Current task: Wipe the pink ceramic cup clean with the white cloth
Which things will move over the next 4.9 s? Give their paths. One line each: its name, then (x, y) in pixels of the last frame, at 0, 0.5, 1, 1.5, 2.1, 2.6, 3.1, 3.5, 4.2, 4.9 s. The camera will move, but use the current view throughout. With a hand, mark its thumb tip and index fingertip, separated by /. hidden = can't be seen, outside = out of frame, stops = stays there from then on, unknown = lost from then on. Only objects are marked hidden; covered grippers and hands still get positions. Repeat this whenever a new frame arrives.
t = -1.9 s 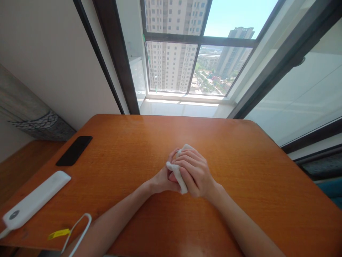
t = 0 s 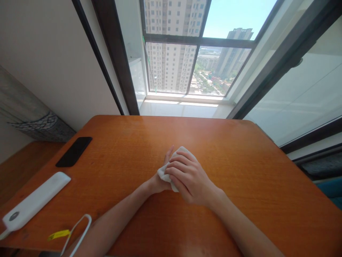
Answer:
white cloth: (174, 168) (185, 157) (182, 167) (186, 158) (174, 170) (184, 156) (174, 170) (181, 160) (184, 161) (178, 172)
left hand: (188, 182)/(177, 147) (185, 190)/(174, 148) (187, 192)/(180, 149) (185, 189)/(176, 149) (184, 174)/(176, 148) (184, 186)/(174, 148) (186, 179)/(176, 149) (185, 187)/(179, 150) (186, 192)/(179, 150) unknown
right hand: (172, 178)/(165, 179) (187, 153)/(184, 161) (185, 168)/(176, 169) (189, 154)/(184, 160) (172, 179)/(164, 177) (187, 153)/(184, 160) (172, 173)/(167, 176) (184, 155)/(180, 164) (185, 154)/(186, 166) (179, 172)/(172, 175)

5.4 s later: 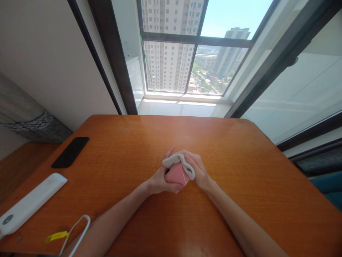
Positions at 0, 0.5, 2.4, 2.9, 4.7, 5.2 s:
white cloth: (181, 161) (177, 169) (186, 158) (178, 171) (185, 169) (195, 166)
left hand: (184, 191)/(179, 151) (186, 188)/(179, 152) (183, 190)/(171, 147) (185, 196)/(186, 154) (173, 176)/(182, 158) (164, 161)/(178, 155)
right hand: (185, 157)/(178, 165) (176, 164)/(171, 172) (184, 156)/(181, 164) (180, 171)/(174, 173) (199, 176)/(183, 165) (197, 163)/(187, 163)

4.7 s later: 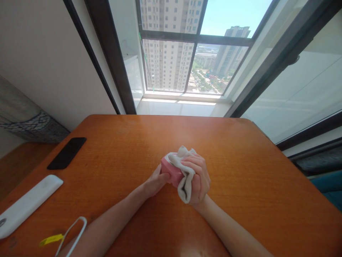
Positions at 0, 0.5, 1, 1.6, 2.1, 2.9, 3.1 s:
pink ceramic cup: (173, 171) (178, 172) (170, 171) (161, 169) (162, 164) (164, 158) (162, 165)
white cloth: (184, 171) (194, 168) (183, 175) (167, 169) (168, 170) (155, 172) (190, 152)
left hand: (172, 179)/(180, 159) (162, 163)/(177, 156) (166, 169)/(178, 162) (161, 160)/(170, 154) unknown
right hand: (198, 179)/(182, 167) (196, 165)/(185, 165) (195, 176)/(179, 164) (162, 194)/(161, 166) (173, 184)/(166, 168) (159, 190)/(147, 180) (196, 154)/(192, 144)

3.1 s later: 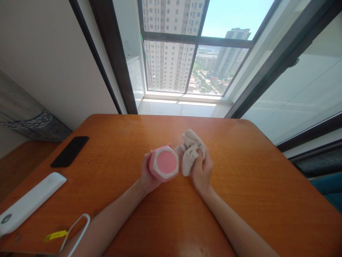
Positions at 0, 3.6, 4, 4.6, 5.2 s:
pink ceramic cup: (164, 163) (161, 159) (178, 171) (173, 169) (172, 167)
white cloth: (191, 151) (166, 176) (214, 169) (177, 150) (177, 150)
left hand: (154, 149)/(169, 147) (154, 151)/(170, 157) (182, 185)/(186, 152) (176, 187)/(166, 150) (176, 183)/(174, 155)
right hand: (197, 153)/(194, 144) (163, 198)/(159, 173) (223, 163)/(210, 159) (182, 149)/(171, 153) (182, 151)/(171, 150)

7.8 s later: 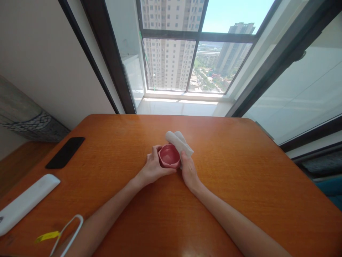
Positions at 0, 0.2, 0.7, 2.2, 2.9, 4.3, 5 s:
white cloth: (180, 144) (179, 144) (180, 144) (159, 195) (152, 201) (157, 240) (160, 209)
left hand: (174, 170)/(163, 147) (172, 172)/(168, 145) (169, 173)/(173, 145) (149, 169)/(151, 161) (135, 232)/(137, 237) (109, 179)/(114, 180) (164, 180)/(161, 157)
right hand: (183, 149)/(174, 141) (182, 149)/(174, 142) (185, 149)/(174, 146) (175, 177)/(168, 171) (173, 213)/(167, 205) (219, 197)/(219, 193) (166, 183)/(173, 160)

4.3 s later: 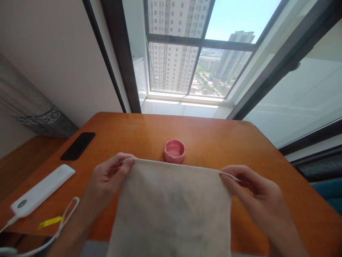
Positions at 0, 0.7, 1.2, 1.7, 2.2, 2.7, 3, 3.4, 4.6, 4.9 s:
pink ceramic cup: (175, 151) (173, 147) (172, 138) stops
white cloth: (174, 214) (168, 197) (169, 181) (168, 184) (168, 183) (172, 195) (174, 186) (174, 175) (171, 173) (171, 177)
left hand: (131, 164)/(133, 167) (171, 173)/(169, 152) (169, 161)/(166, 143) (152, 196)/(157, 176) (129, 216)/(136, 216) (130, 215)/(133, 215) (149, 165)/(150, 168) (152, 156)/(152, 157) (156, 171)/(158, 154) (152, 199)/(158, 196)
right hand: (225, 182)/(225, 181) (174, 176)/(180, 155) (175, 163)/(180, 144) (188, 204)/(184, 181) (212, 226)/(205, 219) (212, 230)/(210, 231) (206, 184)/(203, 185) (200, 165)/(198, 166) (187, 181)/(186, 161) (191, 174)/(190, 155)

